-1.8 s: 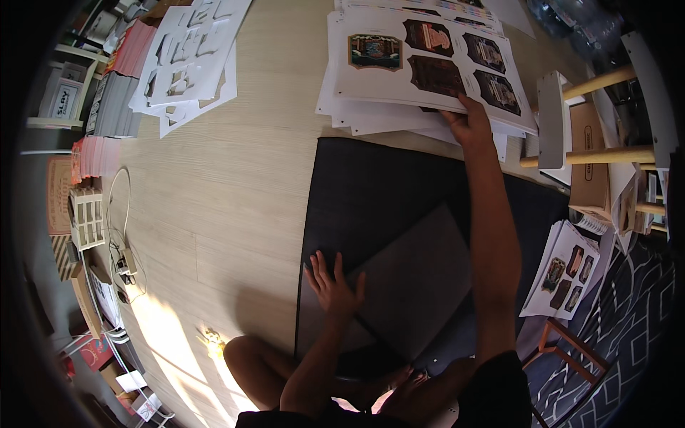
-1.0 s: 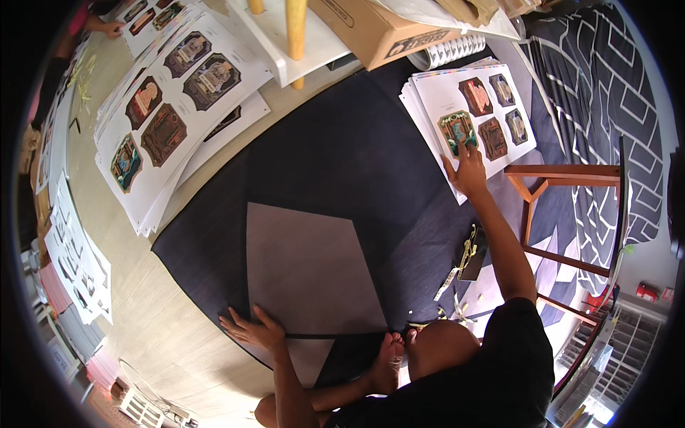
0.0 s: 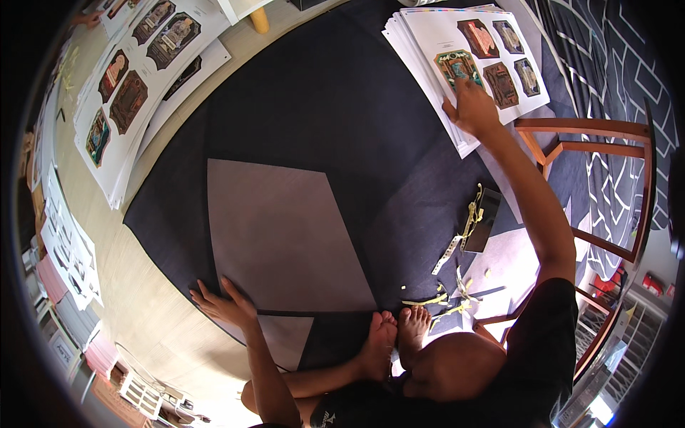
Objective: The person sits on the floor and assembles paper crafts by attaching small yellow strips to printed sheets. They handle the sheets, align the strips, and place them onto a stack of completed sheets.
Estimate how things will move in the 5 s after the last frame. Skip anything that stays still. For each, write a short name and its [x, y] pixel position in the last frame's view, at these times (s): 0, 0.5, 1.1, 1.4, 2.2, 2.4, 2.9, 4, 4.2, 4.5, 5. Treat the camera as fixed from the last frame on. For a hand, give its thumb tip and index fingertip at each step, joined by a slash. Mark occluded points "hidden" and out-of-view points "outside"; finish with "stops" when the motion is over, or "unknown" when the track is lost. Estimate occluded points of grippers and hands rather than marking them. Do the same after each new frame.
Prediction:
bundle of white sheets printed with five ornate labels: [484, 66] [485, 57] [490, 61] [486, 60] [497, 54] [491, 69] [335, 311] [327, 341] [304, 352] [305, 323] [304, 337]
right hand: [445, 100]/[458, 84] [456, 75]/[463, 58] [458, 90]/[459, 85] [456, 96]/[457, 91] [464, 85]/[466, 83] [459, 101]/[462, 102] [408, 359]/[399, 353] [426, 269]/[428, 237] [425, 260]/[423, 227] [428, 269]/[423, 215] [409, 277]/[411, 248]

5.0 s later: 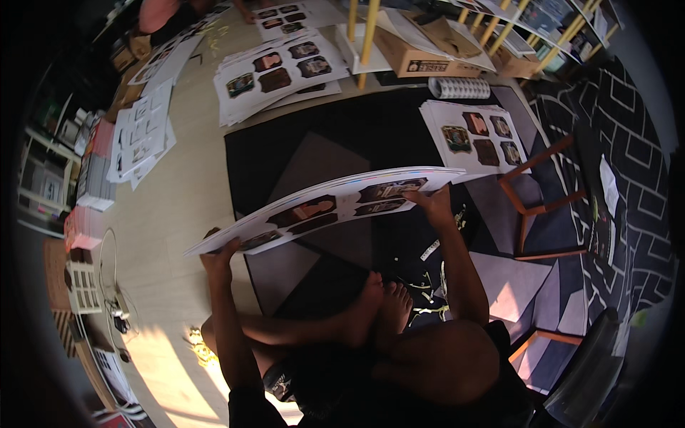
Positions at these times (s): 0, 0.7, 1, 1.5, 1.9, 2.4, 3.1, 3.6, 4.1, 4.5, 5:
bundle of white sheets printed with five ornate labels: [332, 204] [353, 218] [356, 218] [324, 204] [316, 167] [321, 199] [319, 202] [320, 206] [316, 204] [318, 202] [347, 193]
left hand: [238, 238]/[230, 232] [273, 239]/[271, 222] [295, 236]/[288, 225] [248, 226]/[243, 217] [251, 236]/[246, 228] [280, 239]/[264, 227] [271, 250]/[238, 241] [265, 248]/[253, 240] [263, 248]/[251, 237] [263, 248]/[259, 245] [275, 248]/[266, 248]
right hand: [406, 194]/[411, 179] [398, 215]/[399, 198] [395, 216]/[397, 199] [416, 217]/[426, 203] [381, 191]/[385, 176] [380, 205]/[385, 191] [390, 209]/[396, 192] [394, 208]/[394, 196] [393, 208]/[392, 197] [394, 206]/[392, 198] [403, 204]/[404, 199]

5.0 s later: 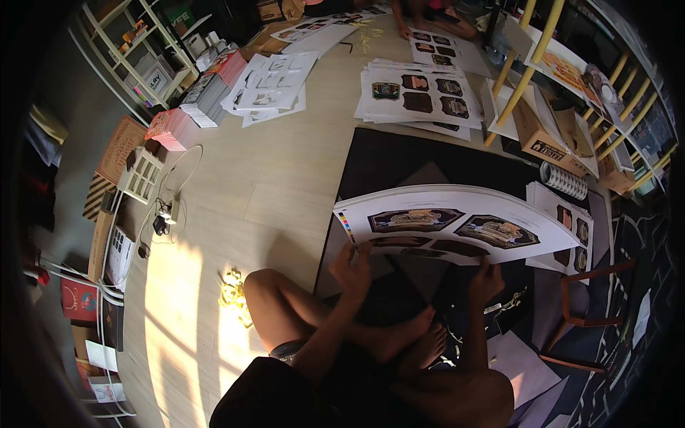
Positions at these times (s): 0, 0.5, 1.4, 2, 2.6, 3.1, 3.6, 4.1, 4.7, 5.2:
bundle of white sheets printed with five ornate labels: [449, 227] [444, 217] [428, 226] [434, 200] [222, 198] [220, 202] [189, 212] stops
left hand: [369, 243]/[359, 239] [371, 255]/[365, 250] [364, 242]/[361, 242] [351, 232]/[349, 223] [199, 241]/[199, 236] [130, 224]/[124, 187] [161, 208]/[156, 191] [162, 202]/[162, 186] [165, 202]/[159, 191] [162, 196]/[153, 184]
right hand: [486, 257]/[489, 254] [483, 254]/[485, 256] [480, 255]/[483, 260] [478, 244]/[482, 235] [283, 205]/[288, 198] [282, 207]/[285, 198] [220, 160]/[226, 124] [219, 155]/[226, 152] [211, 146]/[217, 141] [208, 147]/[208, 143]

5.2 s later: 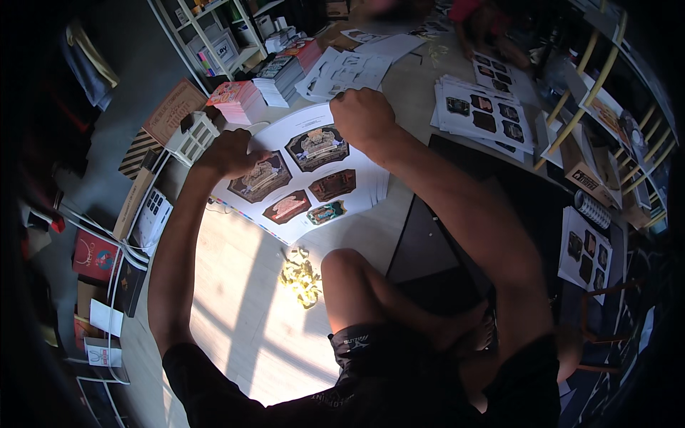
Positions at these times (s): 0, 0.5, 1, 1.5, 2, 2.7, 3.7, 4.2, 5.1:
bundle of white sheets printed with five ornate labels: [302, 174] [299, 174] [295, 175] [288, 179] [283, 174] [283, 175] [280, 175] [281, 177] [273, 176]
left hand: [269, 154]/[254, 141] [270, 156]/[259, 142] [265, 162]/[256, 150] [254, 163]/[247, 151] [252, 155]/[245, 144] [259, 154]/[251, 139] stops
right hand: [344, 117]/[343, 114] [340, 117]/[341, 115] [331, 121]/[339, 119] [327, 114]/[329, 116] [317, 114]/[317, 114] [311, 113]/[316, 111] [290, 124]/[305, 110] [293, 121]/[296, 102] [285, 117]/[295, 103]

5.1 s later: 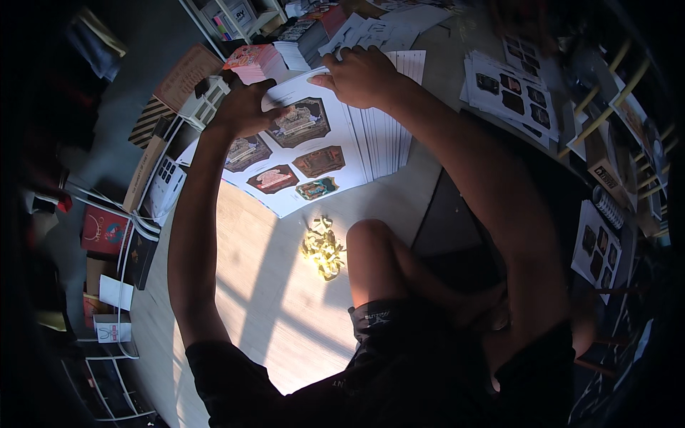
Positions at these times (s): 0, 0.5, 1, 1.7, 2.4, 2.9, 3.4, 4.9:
bundle of white sheets printed with five ornate labels: [307, 140] [320, 142] [306, 153] [315, 155] [329, 140] [348, 144] [346, 145] [342, 136]
left hand: [292, 112]/[278, 90] [294, 115]/[279, 95] [288, 128]/[277, 109] [285, 134]/[279, 113] [309, 109]/[302, 89] [320, 101]/[303, 89] [312, 109]/[302, 93] [321, 95]/[307, 81]
right hand: [324, 77]/[335, 64] [332, 80]/[346, 69] [319, 92]/[326, 82] [308, 106]/[321, 95] [347, 79]/[343, 70] [356, 81]/[360, 74] [351, 83]/[359, 81] [340, 81]/[344, 76]

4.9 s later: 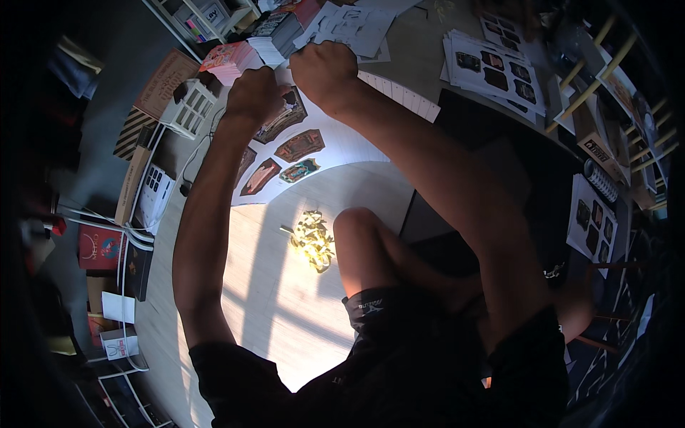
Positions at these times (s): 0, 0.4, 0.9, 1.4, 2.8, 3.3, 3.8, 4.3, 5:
bundle of white sheets printed with five ornate labels: [310, 131] [314, 122] [304, 120] [304, 119] [317, 141] [297, 134] [296, 137] [295, 143] [298, 143]
left hand: [285, 92]/[271, 78] [286, 84]/[267, 79] [274, 92]/[268, 74] [275, 86]/[261, 66] [289, 89]/[273, 78] [276, 98]/[265, 81] [276, 109]/[269, 84] [268, 115]/[262, 87] [276, 110]/[264, 88]
right hand: [302, 75]/[307, 69] [306, 68]/[308, 63] [292, 66]/[302, 63] [299, 63]/[304, 57] [303, 70]/[309, 70] [300, 81]/[303, 68] [302, 90]/[294, 79] [297, 86]/[309, 77] [322, 73]/[346, 69]

